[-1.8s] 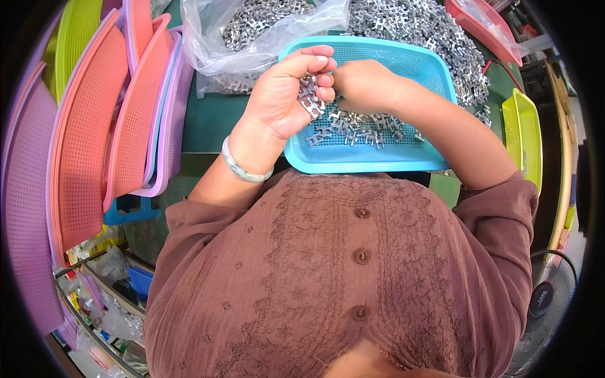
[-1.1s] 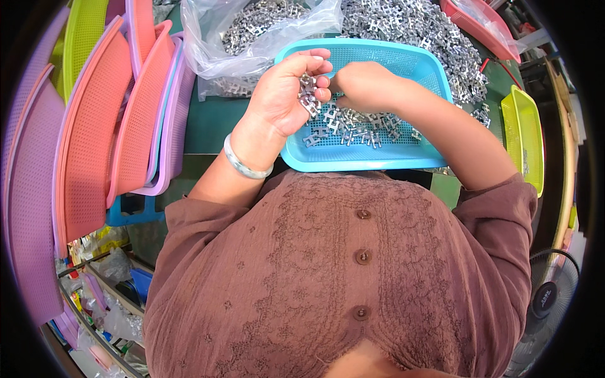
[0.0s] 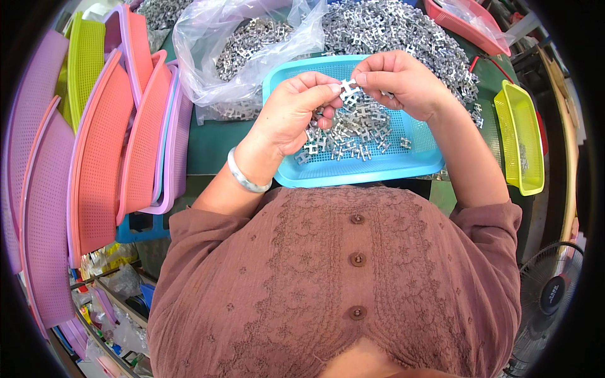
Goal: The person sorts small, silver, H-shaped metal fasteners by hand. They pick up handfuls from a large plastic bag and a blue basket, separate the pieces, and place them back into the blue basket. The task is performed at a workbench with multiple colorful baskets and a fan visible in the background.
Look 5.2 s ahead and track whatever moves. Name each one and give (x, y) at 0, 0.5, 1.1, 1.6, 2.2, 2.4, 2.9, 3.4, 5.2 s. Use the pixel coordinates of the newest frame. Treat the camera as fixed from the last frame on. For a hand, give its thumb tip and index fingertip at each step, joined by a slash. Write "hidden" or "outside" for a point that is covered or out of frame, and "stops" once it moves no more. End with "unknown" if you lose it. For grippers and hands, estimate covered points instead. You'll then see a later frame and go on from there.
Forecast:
first handful of silver H-shaped fasteners: (318, 114) (317, 114) (308, 95) (296, 96) (293, 102) (301, 109) (317, 112) (318, 109) (311, 92)
silver H-shaped fastener: hidden hidden hidden hidden (329, 117) (338, 94) (347, 86) (347, 86) (342, 87)
left hand: (334, 87)/(338, 89) (339, 87)/(338, 88) (305, 70)/(316, 61) (293, 73)/(301, 61) (287, 83)/(299, 67) (307, 85)/(315, 78) (334, 80)/(336, 87) (337, 76)/(336, 83) (340, 89)/(340, 82)
right hand: (359, 80)/(357, 85) (359, 83)/(356, 86) (340, 113)/(343, 114) (346, 134)/(338, 123) (334, 122)/(341, 121) (343, 93)/(350, 99) (357, 81)/(358, 89) (357, 84)/(357, 91) (358, 80)/(349, 83)

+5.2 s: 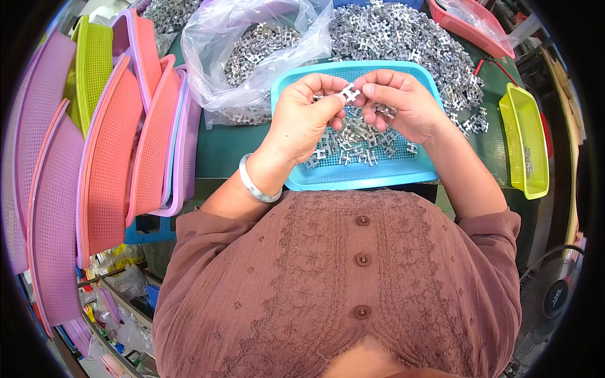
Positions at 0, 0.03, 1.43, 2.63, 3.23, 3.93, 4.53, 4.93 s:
first handful of silver H-shaped fasteners: (319, 98) (319, 99) (333, 115) (329, 115) (335, 118) hidden hidden hidden
left hand: (347, 95)/(347, 88) (347, 95)/(348, 89) (337, 93)/(358, 88) (318, 125)/(354, 69) (334, 125)/(356, 72) (350, 128)/(362, 109) (280, 54)/(275, 28) (281, 59)/(274, 45)
right hand: (364, 87)/(356, 89) (363, 88)/(356, 90) (357, 92)/(357, 108) (356, 111)/(351, 107) (365, 108)/(362, 108) (527, 135)/(527, 131) (463, 78)/(461, 61) (432, 108)/(430, 92)

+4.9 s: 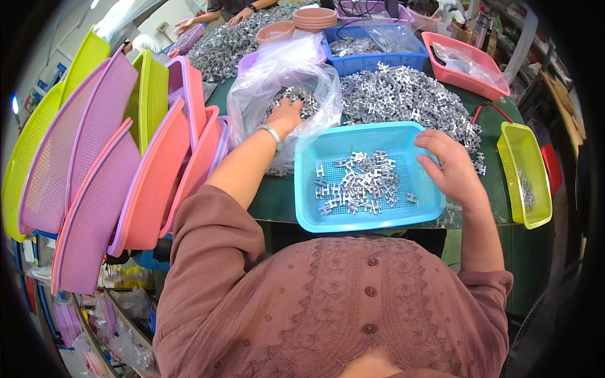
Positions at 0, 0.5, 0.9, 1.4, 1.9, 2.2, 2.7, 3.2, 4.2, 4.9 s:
second handful of silver H-shaped fasteners: hidden hidden hidden (285, 109) (276, 103) (290, 102) (339, 141) (350, 159) (351, 168) (348, 169)
left hand: (305, 121)/(299, 107) (302, 123)/(292, 105) (298, 117)/(293, 107) (292, 104)/(290, 103) (264, 89)/(279, 87) (277, 86)/(290, 82) (328, 116)/(345, 117) (345, 135)/(359, 133) (356, 148)/(365, 136) (351, 149)/(367, 149)
right hand: (423, 159)/(420, 145) (394, 168)/(393, 162) (393, 170)/(392, 165) (394, 169)/(393, 165) (396, 166)/(393, 162) (375, 136)/(371, 131) (364, 138)/(360, 127) (387, 151)/(385, 145) (384, 160)/(382, 143) (381, 150)/(377, 151)

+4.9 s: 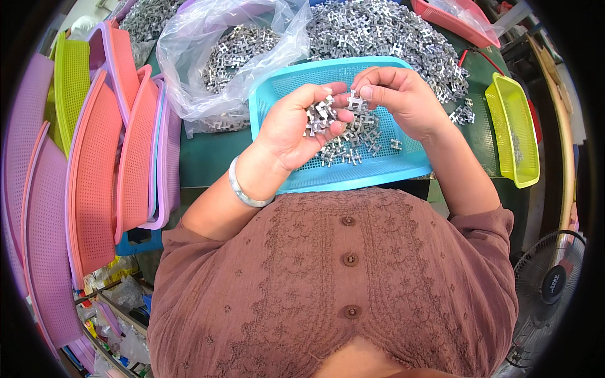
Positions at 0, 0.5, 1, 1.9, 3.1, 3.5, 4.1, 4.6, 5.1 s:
left hand: (323, 90)/(342, 89) (320, 86)/(344, 92) (327, 92)/(341, 92) (321, 87)/(340, 93) (302, 82)/(337, 86) (309, 84)/(343, 91) stops
right hand: (363, 91)/(357, 92) (355, 99)/(347, 89) (363, 102)/(359, 95) (365, 94)/(363, 92) (361, 86)/(359, 89) (358, 84)/(352, 87) (360, 81)/(354, 86) (364, 81)/(359, 83) (337, 102)/(339, 104)

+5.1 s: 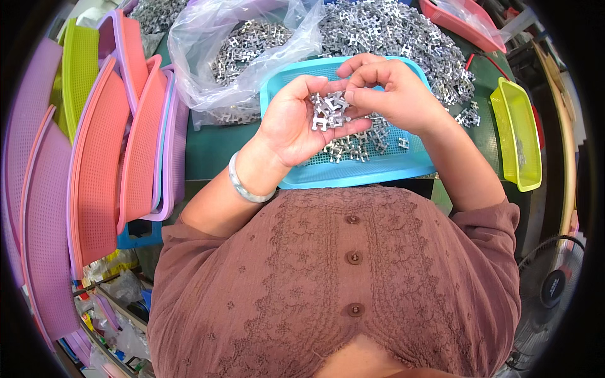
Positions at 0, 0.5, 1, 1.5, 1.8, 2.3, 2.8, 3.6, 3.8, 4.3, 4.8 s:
second handful of silver H-shaped fasteners: (329, 111) (329, 108) (326, 107) (322, 107) (327, 109) (325, 113) (335, 117) (327, 123) (324, 117) (322, 119) (324, 114)
left hand: (320, 79)/(355, 87) (317, 78)/(354, 82) (313, 77)/(349, 78) (315, 80)/(344, 77) (320, 83)/(348, 82) (319, 81)/(347, 83) (327, 111)/(355, 86) (319, 115)/(349, 79) (315, 112)/(342, 74) (310, 119)/(339, 72) (313, 111)/(340, 70)
right hand: (349, 98)/(351, 100) (366, 92)/(370, 94) (377, 88)/(382, 92) (390, 81)/(392, 75) (354, 96)/(353, 87) (373, 84)/(375, 84) (355, 105)/(343, 90) (382, 117)/(377, 103) (381, 101)/(373, 88) (355, 119)/(352, 100) (347, 121)/(342, 110)

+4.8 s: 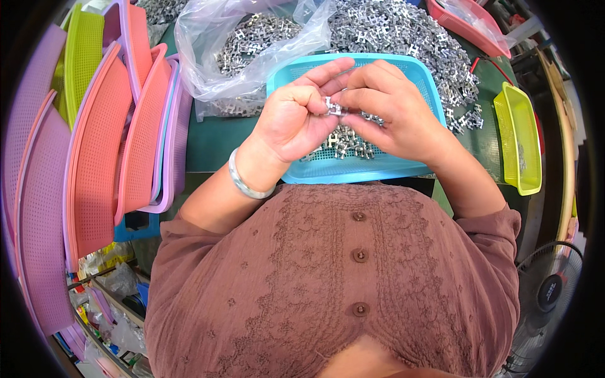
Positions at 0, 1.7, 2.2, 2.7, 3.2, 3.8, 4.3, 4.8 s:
left hand: (323, 104)/(350, 65) (292, 52)/(291, 28) (303, 53)/(290, 29) (290, 49)/(283, 31) (274, 51)/(278, 30) (267, 48)/(270, 29) (261, 45)/(266, 25) (269, 55)/(267, 32)
right hand: (356, 116)/(352, 104) (387, 100)/(387, 93) (385, 107)/(383, 97) (382, 113)/(382, 105) stops

